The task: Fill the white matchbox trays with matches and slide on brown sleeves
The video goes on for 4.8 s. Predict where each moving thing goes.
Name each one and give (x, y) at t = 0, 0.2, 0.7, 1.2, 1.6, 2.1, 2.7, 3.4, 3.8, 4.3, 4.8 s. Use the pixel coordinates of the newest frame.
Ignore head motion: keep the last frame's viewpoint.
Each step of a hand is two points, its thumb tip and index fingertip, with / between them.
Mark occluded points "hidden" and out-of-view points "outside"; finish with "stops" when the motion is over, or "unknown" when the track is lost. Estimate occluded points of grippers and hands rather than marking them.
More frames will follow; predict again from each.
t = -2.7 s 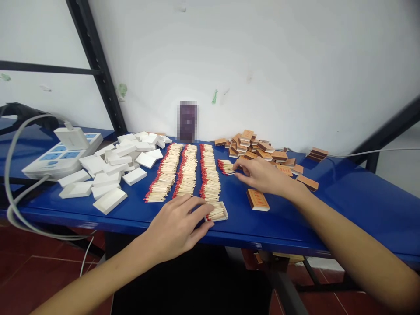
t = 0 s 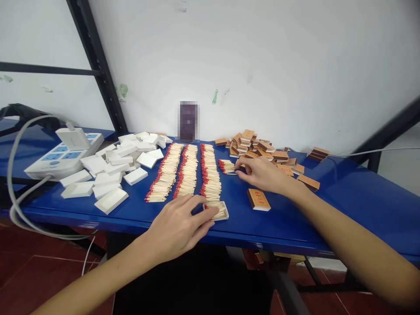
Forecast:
brown matchbox sleeve: (259, 199) (259, 199) (259, 199) (259, 199) (259, 199) (259, 199) (259, 199) (259, 199) (259, 199) (249, 205) (241, 218)
left hand: (210, 221)/(219, 210) (210, 222)/(216, 213) (211, 221)/(215, 214) (211, 221)/(218, 206) (211, 220)/(214, 198) (211, 220)/(215, 209) (212, 220)/(215, 208) (212, 224)/(214, 206) (213, 224)/(213, 212) (216, 229)/(214, 217) (216, 231)/(218, 221)
right hand: (238, 173)/(236, 173) (236, 174)/(234, 173) (234, 173)/(231, 174) (233, 174)/(235, 177) (220, 200)/(225, 202) (232, 172)/(231, 173) (233, 172)/(233, 175) (221, 216)/(222, 217) (239, 199)/(236, 190) (246, 215)/(238, 199) (246, 228)/(236, 211)

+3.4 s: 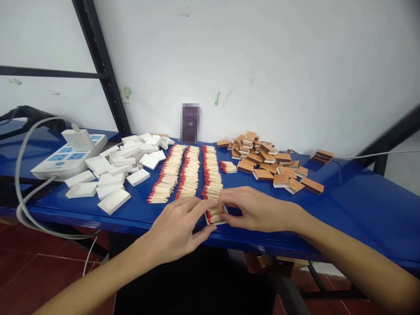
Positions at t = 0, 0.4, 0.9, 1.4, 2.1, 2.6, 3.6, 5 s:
brown matchbox sleeve: (262, 202) (262, 202) (251, 207) (243, 220) (234, 224) (225, 228) (308, 157) (329, 149)
left hand: (214, 226)/(216, 208) (215, 226)/(215, 214) (218, 231)/(215, 219) (218, 233)/(220, 223) (216, 235)/(217, 227) (219, 246)/(221, 219) (220, 260)/(220, 212) unknown
right hand: (223, 218)/(224, 219) (241, 201)/(238, 192) (248, 217)/(241, 201) (248, 231)/(238, 213) (239, 234)/(228, 219) (232, 238)/(220, 229) (311, 166)/(303, 155) (310, 180)/(306, 174)

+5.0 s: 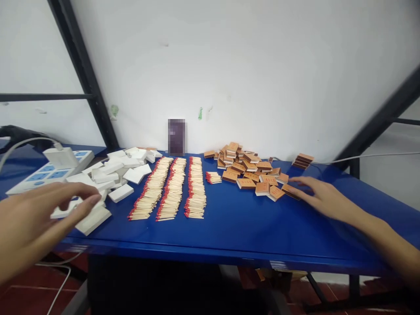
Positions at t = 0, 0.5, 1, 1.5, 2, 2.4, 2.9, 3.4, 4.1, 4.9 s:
white matchbox tray: (93, 220) (113, 222) (134, 225) (188, 239) (188, 243) (189, 243) (191, 238) (190, 242) (201, 245) (202, 237)
brown matchbox sleeve: (291, 190) (291, 196) (259, 216) (246, 214) stops
right hand: (290, 187)/(287, 181) (287, 196)/(283, 191) (261, 225)/(251, 210) (222, 182)/(216, 174) (216, 185)/(209, 173) (218, 189)/(210, 177) (217, 189)/(219, 189) (218, 188)/(218, 191) (223, 189)/(225, 192) (222, 196)/(225, 199)

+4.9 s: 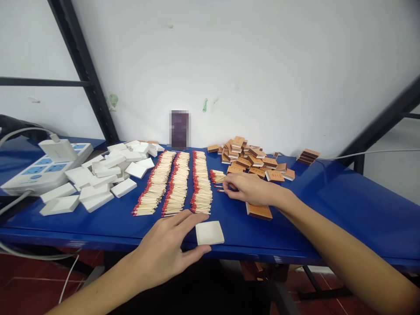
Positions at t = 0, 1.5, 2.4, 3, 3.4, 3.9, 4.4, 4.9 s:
white matchbox tray: (210, 233) (206, 224) stops
left hand: (206, 243)/(208, 217) (198, 231)/(206, 215) stops
right hand: (227, 191)/(231, 194) (224, 186)/(220, 185) (224, 187)/(223, 190) (224, 191)/(227, 193) (223, 192)/(227, 196) (225, 192)/(228, 194) (214, 219)/(217, 222) (229, 183)/(224, 181)

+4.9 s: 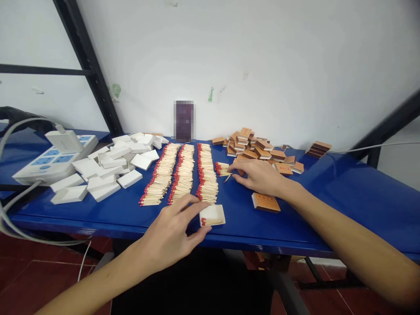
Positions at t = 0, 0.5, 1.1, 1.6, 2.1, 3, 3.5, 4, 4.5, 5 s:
right hand: (234, 174)/(229, 173) (230, 176)/(226, 178) (230, 175)/(232, 179) (219, 213)/(219, 215) (231, 176)/(231, 177) (230, 177)/(235, 181) (219, 202)/(224, 204) (230, 172)/(228, 173) (230, 174)/(227, 176) (231, 180)/(234, 184)

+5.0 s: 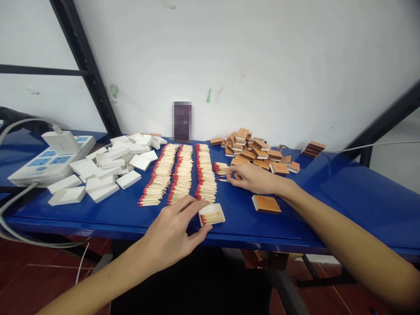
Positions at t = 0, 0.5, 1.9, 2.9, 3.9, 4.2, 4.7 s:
left hand: (206, 222)/(210, 204) (205, 221)/(207, 206) (199, 223)/(203, 213) (204, 224)/(205, 207) (205, 223)/(208, 209) stops
right hand: (229, 180)/(233, 183) (220, 211)/(222, 214) (214, 217)/(216, 220) (213, 215)/(216, 213) (230, 174)/(229, 174) (229, 175)/(231, 178) (230, 177)/(231, 180)

